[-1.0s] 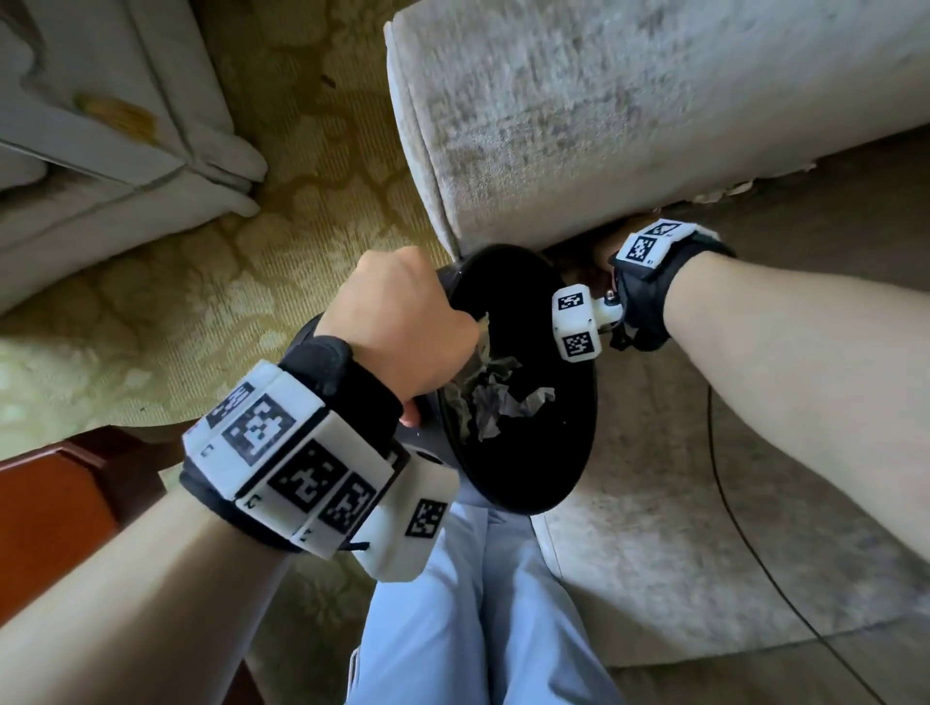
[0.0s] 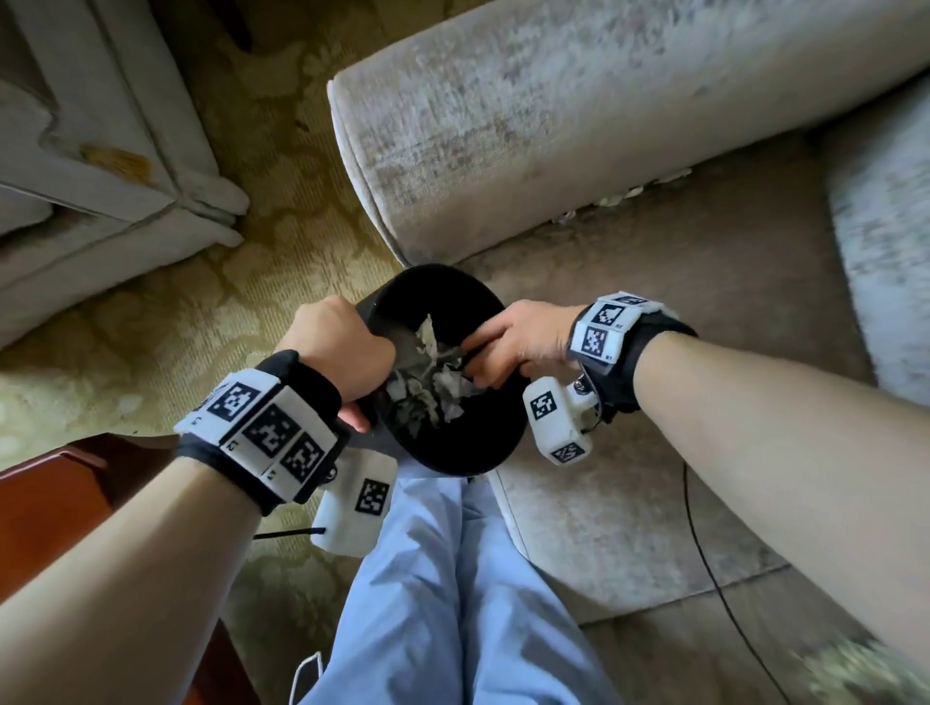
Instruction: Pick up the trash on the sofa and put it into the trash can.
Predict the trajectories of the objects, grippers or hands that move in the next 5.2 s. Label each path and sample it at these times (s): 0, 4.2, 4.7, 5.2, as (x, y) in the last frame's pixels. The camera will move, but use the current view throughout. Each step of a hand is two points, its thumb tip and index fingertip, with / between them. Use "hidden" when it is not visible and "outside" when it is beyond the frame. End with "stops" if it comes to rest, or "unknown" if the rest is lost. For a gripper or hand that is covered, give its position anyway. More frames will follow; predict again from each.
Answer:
black round trash can: (440, 372) hidden (520, 339) (526, 322)

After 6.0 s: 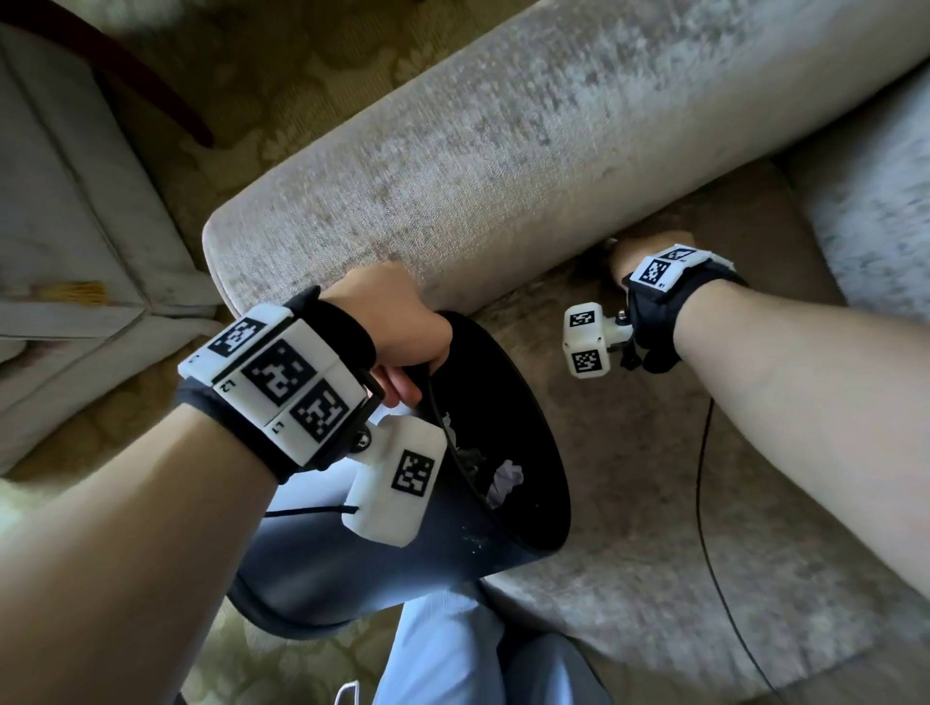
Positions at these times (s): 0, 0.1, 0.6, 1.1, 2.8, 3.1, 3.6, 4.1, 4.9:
black round trash can: (433, 483) (431, 487) (387, 574) (199, 598) outside outside outside outside outside
small white paper scrap: (595, 253) (593, 255) (465, 463) hidden hidden hidden hidden hidden hidden
left hand: (416, 362)/(414, 377) (411, 366)/(411, 380) (351, 459)/(357, 494) (75, 664)/(98, 676) outside outside outside outside outside
right hand: (624, 272)/(624, 272) (580, 270)/(606, 282) (477, 461)/(473, 456) (236, 477)/(254, 463) outside outside outside outside outside

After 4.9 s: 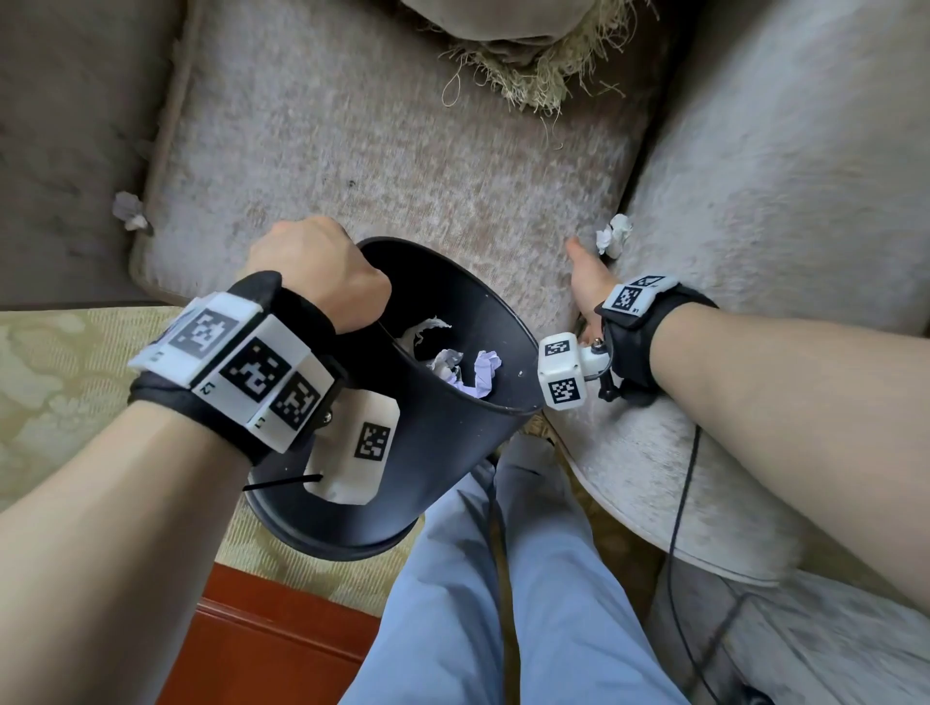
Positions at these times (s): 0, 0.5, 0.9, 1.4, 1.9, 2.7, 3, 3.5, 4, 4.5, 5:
black round trash can: (414, 392) (409, 393) (405, 394) (405, 408) (395, 415) (408, 387) (415, 387) (409, 403) (378, 433) (136, 418) (22, 365)
green sachet wrapper: hidden hidden hidden hidden (439, 321) (214, 313) stops
left hand: (354, 279)/(343, 295) (347, 279)/(336, 293) (347, 279)/(335, 291) (354, 280)/(340, 293) (348, 286)/(333, 298) (358, 262)/(336, 268) (362, 263)/(342, 273) (343, 304)/(318, 318) (262, 424)/(259, 448) (6, 492)/(36, 494) outside
right hand: (564, 232)/(573, 271) (575, 233)/(576, 252) (586, 241)/(587, 256) (578, 201)/(581, 226) (465, 207)/(448, 294) (552, 204)/(584, 225) (554, 229)/(566, 238) (442, 282)/(446, 316) (465, 277)/(476, 280) (84, 330)/(169, 318) outside/(10, 276)

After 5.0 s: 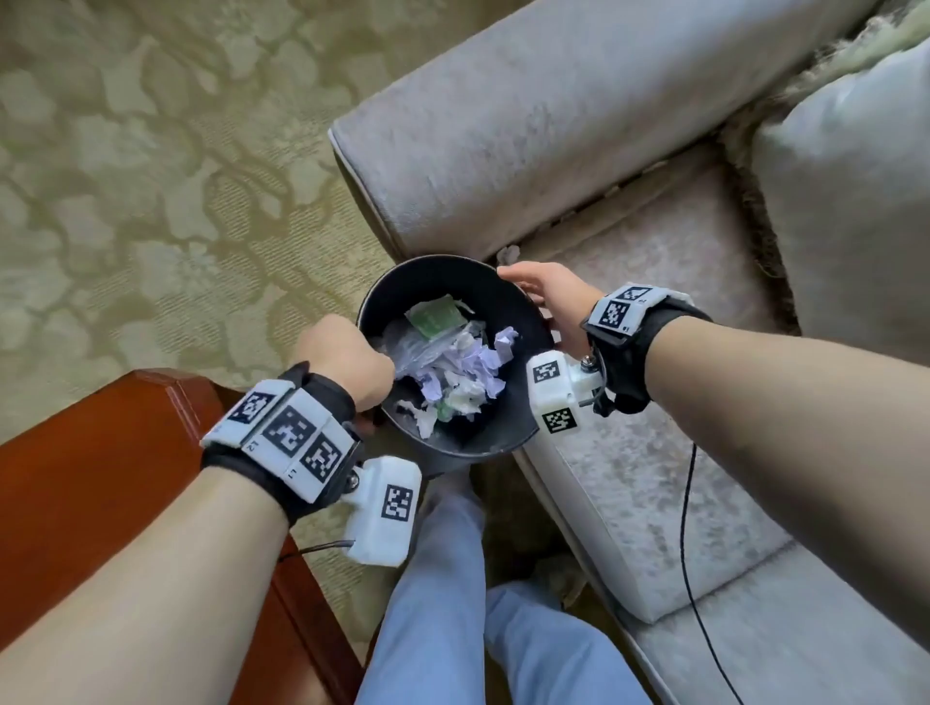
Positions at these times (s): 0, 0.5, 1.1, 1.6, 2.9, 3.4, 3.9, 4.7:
black round trash can: (453, 363) (458, 345) (508, 324) (512, 325) (506, 330) (510, 329) (516, 316) (514, 320)
crumpled pale lilac paper wad: (509, 254) (509, 254) (515, 295) hidden hidden hidden hidden hidden
left hand: (367, 360)/(363, 375) (375, 337)/(372, 337) (438, 307)/(437, 313) (438, 301)/(435, 306) (442, 301)/(437, 306) (451, 292)/(437, 294) (452, 288)/(447, 285) (454, 286)/(448, 288)
right hand: (500, 277)/(488, 297) (482, 230)/(494, 260) (526, 273)/(501, 281) (565, 251)/(553, 258) (537, 246)/(535, 256) (555, 270)/(551, 262) (540, 246)/(540, 250) (543, 250)/(539, 244)

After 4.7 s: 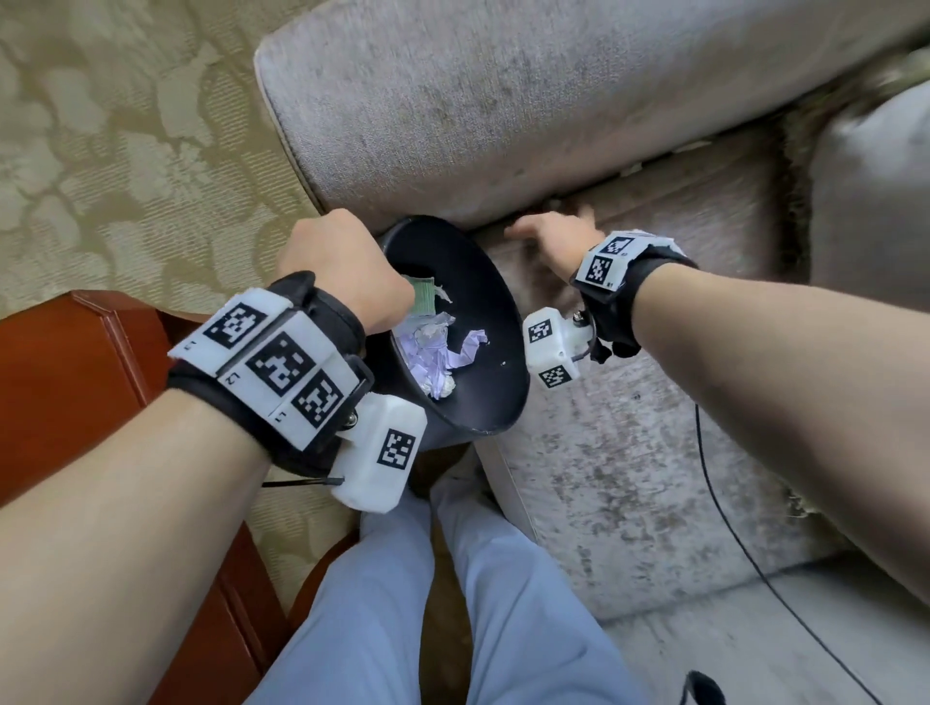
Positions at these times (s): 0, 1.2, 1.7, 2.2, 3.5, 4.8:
black round trash can: (443, 334) (531, 301) (539, 297) (533, 301) (548, 295) (519, 320)
tiny white paper scrap: (692, 145) (692, 145) (692, 145) (692, 145) hidden (577, 223)
left hand: (378, 281)/(364, 285) (490, 223)/(478, 213) (490, 218)/(481, 208) (482, 220)/(476, 210) (511, 209)/(511, 197) (520, 213)/(503, 206)
right hand: (520, 240)/(523, 228) (597, 199)/(610, 201) (606, 190)/(594, 194) (580, 194)/(585, 188) (639, 192)/(645, 195) (595, 212)/(575, 226)

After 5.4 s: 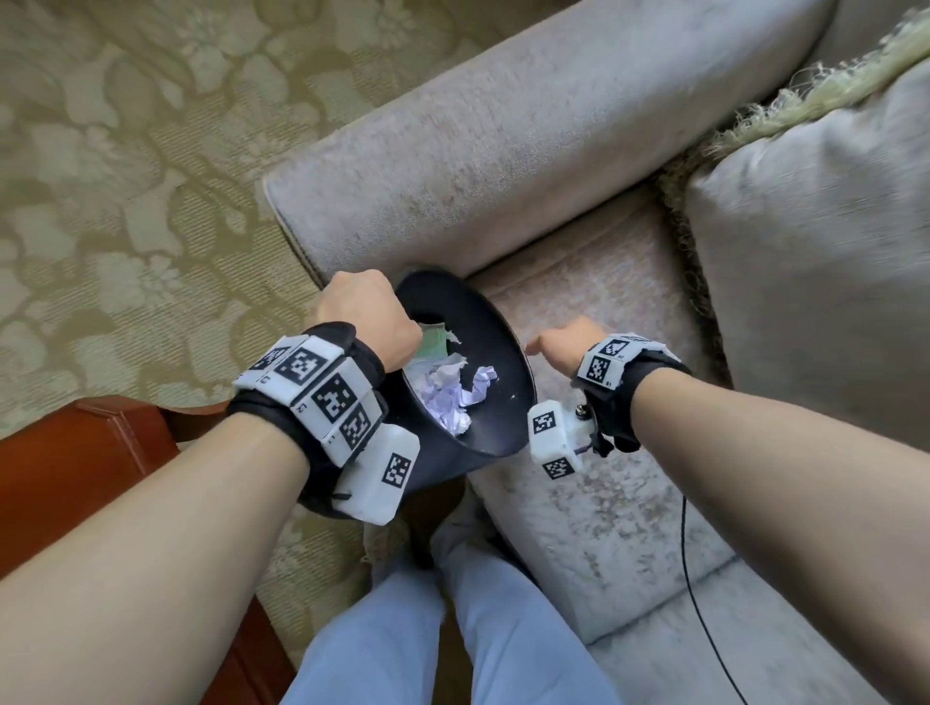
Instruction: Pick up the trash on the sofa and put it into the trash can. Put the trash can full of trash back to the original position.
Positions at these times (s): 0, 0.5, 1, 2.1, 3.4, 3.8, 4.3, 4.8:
black round trash can: (448, 381) (335, 409) outside hidden hidden hidden hidden outside
left hand: (395, 321)/(380, 328) (215, 414)/(192, 432) outside unknown
right hand: (522, 346)/(542, 353) (442, 377)/(448, 385) outside/(64, 229) unknown

